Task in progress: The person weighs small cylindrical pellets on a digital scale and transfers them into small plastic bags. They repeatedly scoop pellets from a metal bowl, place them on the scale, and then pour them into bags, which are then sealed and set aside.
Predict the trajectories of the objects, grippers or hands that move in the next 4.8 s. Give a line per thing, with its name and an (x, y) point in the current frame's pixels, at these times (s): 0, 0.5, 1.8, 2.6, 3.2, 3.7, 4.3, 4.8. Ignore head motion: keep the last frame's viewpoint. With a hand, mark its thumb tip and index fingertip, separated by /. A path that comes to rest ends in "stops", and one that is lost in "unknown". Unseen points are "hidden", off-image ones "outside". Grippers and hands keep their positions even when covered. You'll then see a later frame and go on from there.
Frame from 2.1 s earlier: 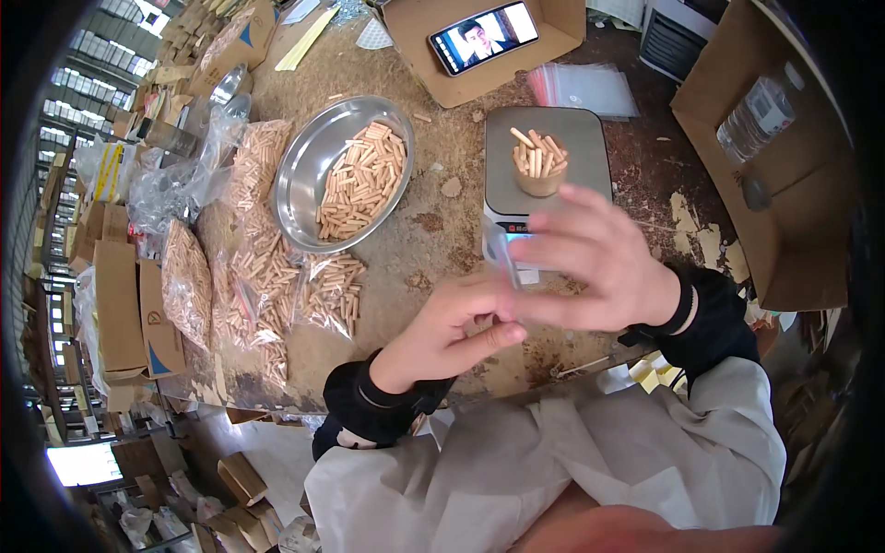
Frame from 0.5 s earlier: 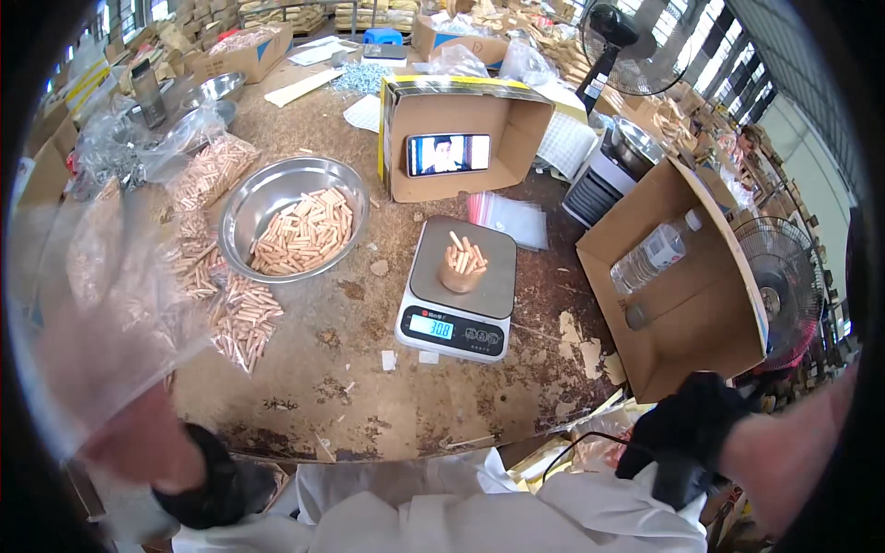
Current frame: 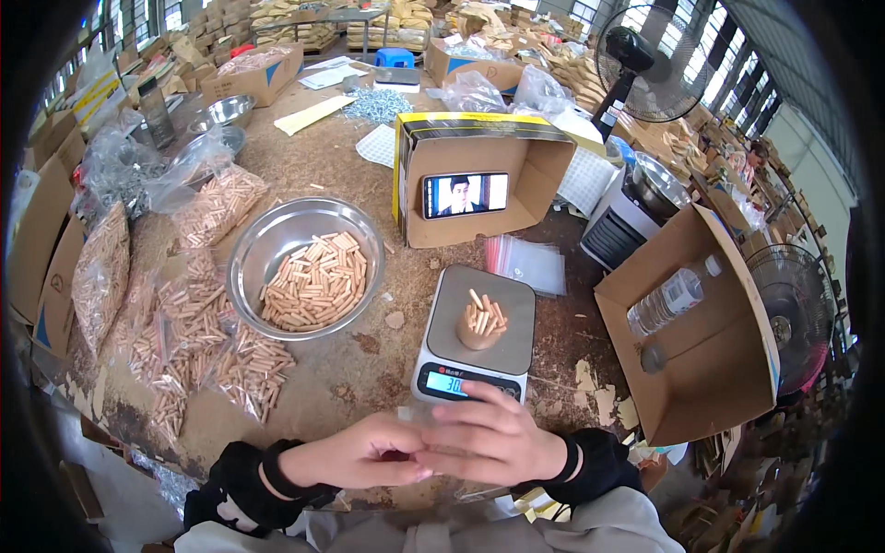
small clear zip bag: (423, 426) (424, 466) (396, 400) (402, 430) (406, 423) (410, 464) (403, 461) (400, 462)
small brown measuring cup: (480, 326) (480, 326) (480, 326) (443, 430) (489, 333) (498, 305) stops
left hand: (427, 474)/(416, 474) (427, 473)/(422, 479) (410, 423)/(409, 380) (434, 455)/(448, 402) (433, 451)/(437, 408) (418, 501)/(441, 478) (414, 493)/(429, 477) (412, 496)/(430, 479)
right hand: (447, 462)/(430, 452) (448, 459)/(442, 453) (484, 358)/(512, 272) (452, 458)/(429, 362) (487, 364)/(506, 278) (371, 363)/(369, 320) (405, 421)/(410, 404) (421, 419)/(409, 402)

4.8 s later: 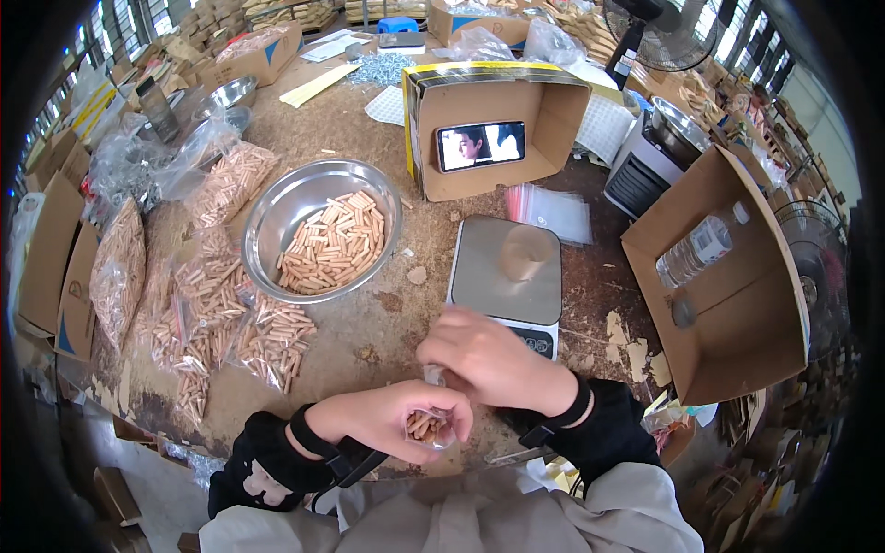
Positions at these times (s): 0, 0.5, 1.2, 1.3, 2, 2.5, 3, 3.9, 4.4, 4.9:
small clear zip bag: (427, 426) (415, 404) (438, 368) (446, 372) (412, 365) (197, 281) (186, 285) hidden hidden hidden
bunch of small filled pellet bags: (198, 301) (198, 301) (198, 301) (198, 301) (198, 301) (198, 301) (198, 301) (175, 262) (120, 435) (247, 509)
left hand: (440, 462)/(458, 443) (440, 438)/(463, 375) (430, 356)/(424, 346) (435, 370)/(429, 366) (385, 331)/(385, 342) (147, 258)/(163, 261) (183, 316)/(160, 268) (143, 241)/(143, 206) (78, 452)/(68, 419) (213, 527)/(216, 513)
right hand: (448, 379)/(435, 361) (435, 427)/(429, 403) (448, 368)/(459, 358) (441, 373)/(453, 360) (454, 374)/(468, 371) (446, 364)/(466, 365) (287, 387)/(235, 300) (184, 289)/(141, 238) (131, 459)/(79, 440) (230, 526)/(201, 518)

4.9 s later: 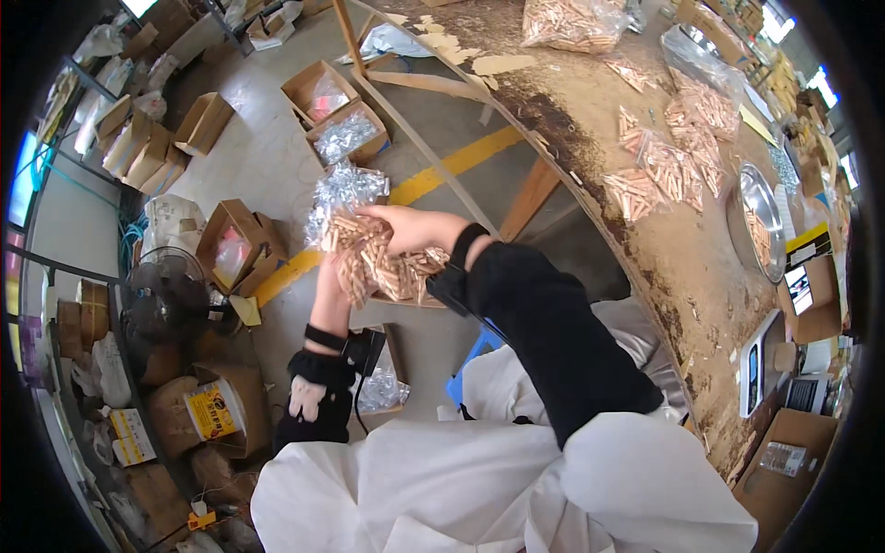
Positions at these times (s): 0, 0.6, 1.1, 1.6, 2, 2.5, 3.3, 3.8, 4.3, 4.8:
bunch of small filled pellet bags: (376, 256) (415, 270) (415, 270) (415, 270) (415, 270) (415, 270) (415, 270) (415, 270) (415, 270) hidden
bunch of small filled pellet bags: (664, 166) (664, 166) (664, 166) (637, 176) (642, 193) (637, 206) (636, 217) (634, 210) (488, 202) (406, 266)
left hand: (340, 234)/(364, 228) (331, 264)/(323, 257) (628, 143)/(630, 56) (622, 123)/(622, 94) (601, 233)/(659, 146) (585, 223)/(653, 147) (660, 214)/(673, 175) (642, 205)/(666, 167) (506, 228)/(511, 158) (310, 297)/(297, 273)
right hand: (382, 256)/(352, 216) (562, 298)/(550, 291) (686, 134)/(711, 111) (652, 146)/(671, 130) (651, 216)/(672, 169) (674, 281)/(694, 184) (679, 228)/(676, 183) (656, 244)/(679, 182) (554, 233)/(557, 162) (450, 270)/(447, 255)

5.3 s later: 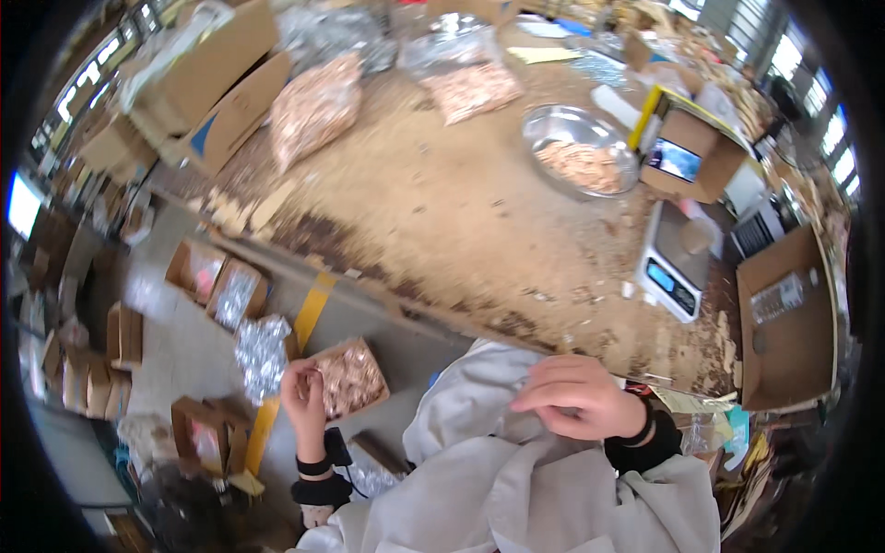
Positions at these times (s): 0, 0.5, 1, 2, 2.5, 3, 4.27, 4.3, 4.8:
small brown measuring cup: (696, 235) (696, 235) (691, 255) (710, 191) hidden hidden hidden hidden hidden
steel bowl of wooden pellets: (579, 149) (579, 149) (567, 159) (569, 220) stops
large open clear bag of pellets: (463, 77) (463, 77) (463, 77) (453, 88) (455, 93) (461, 76) (573, 170) (573, 169) (579, 159)
left hand: (318, 375)/(312, 366) (501, 277)/(498, 234) (530, 223)/(520, 193) (438, 104)/(409, 119) (444, 108)/(425, 123) (433, 95)/(432, 103) (522, 204)/(517, 171) (520, 207)/(515, 174) (525, 176)/(521, 166)
right hand: (544, 403)/(523, 401) (716, 275)/(740, 224) (685, 268)/(699, 265) (616, 82)/(607, 65) (475, 52)/(474, 49) (494, 27)/(491, 29) (606, 189)/(603, 135) (603, 184)/(597, 132) (591, 117)/(576, 128)

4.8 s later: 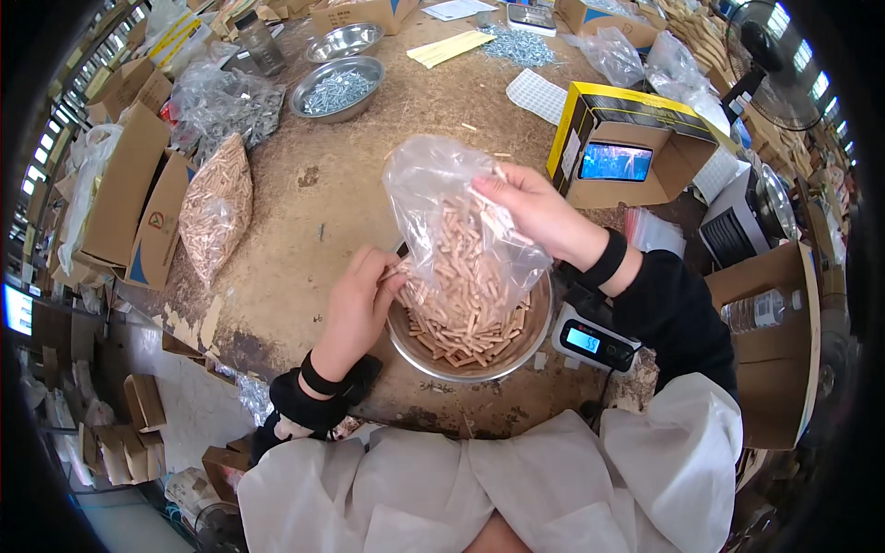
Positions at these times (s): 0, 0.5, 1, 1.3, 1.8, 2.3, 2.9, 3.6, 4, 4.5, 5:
large open clear bag of pellets: (460, 242) (477, 273) (469, 284) (472, 274) (453, 284) (459, 279) (474, 306) (470, 272) (465, 262) (463, 272) (454, 272)
left hand: (401, 277)/(395, 265) (403, 261)/(411, 239) (386, 265)/(386, 264) (392, 258)/(392, 256) (380, 289)/(376, 271) (357, 264)/(360, 258) (440, 380)/(436, 343) (381, 291)/(375, 282) (362, 270)/(360, 265) stops
right hand: (471, 182)/(458, 194) (488, 243)/(491, 214) (470, 260)/(480, 236) (471, 251)/(467, 229) (491, 318)/(472, 282) (509, 215)/(519, 210) (553, 302)/(549, 289) (520, 248)/(520, 238) (520, 279)/(526, 233) (521, 265)/(545, 249) (519, 293)/(532, 273)

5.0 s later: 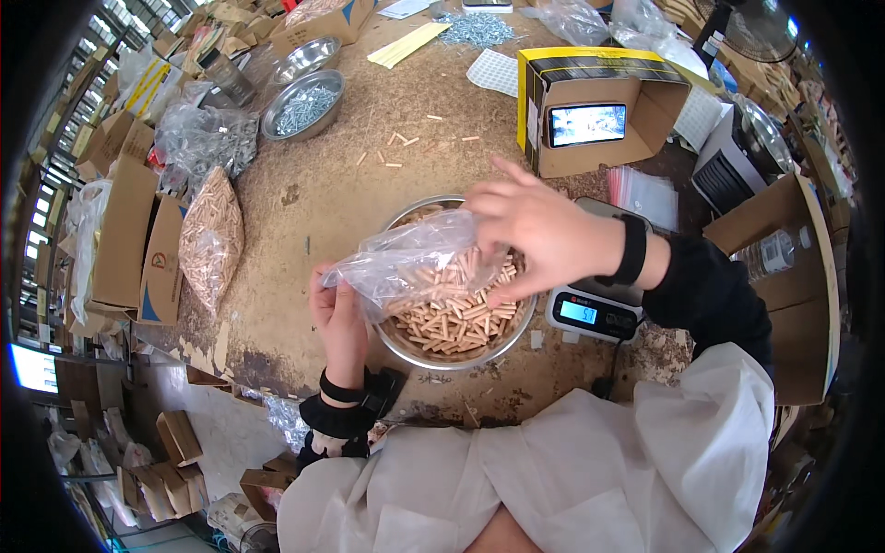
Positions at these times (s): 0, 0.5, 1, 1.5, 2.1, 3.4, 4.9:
large open clear bag of pellets: (412, 261) (408, 256) (410, 255) (427, 241) (418, 245) (413, 252) (420, 261)
left hand: (344, 276)/(340, 268) (333, 280)/(327, 270) (330, 278)/(314, 269) (360, 239)/(357, 220) (321, 276)/(310, 272) (330, 264)/(342, 251) (339, 265)/(358, 254)
right hand: (495, 273)/(506, 251) (488, 233)/(489, 225) (523, 245)/(520, 239) (539, 253)/(535, 243) (547, 264)/(551, 254) (488, 315)/(483, 285) (491, 316)/(482, 294)

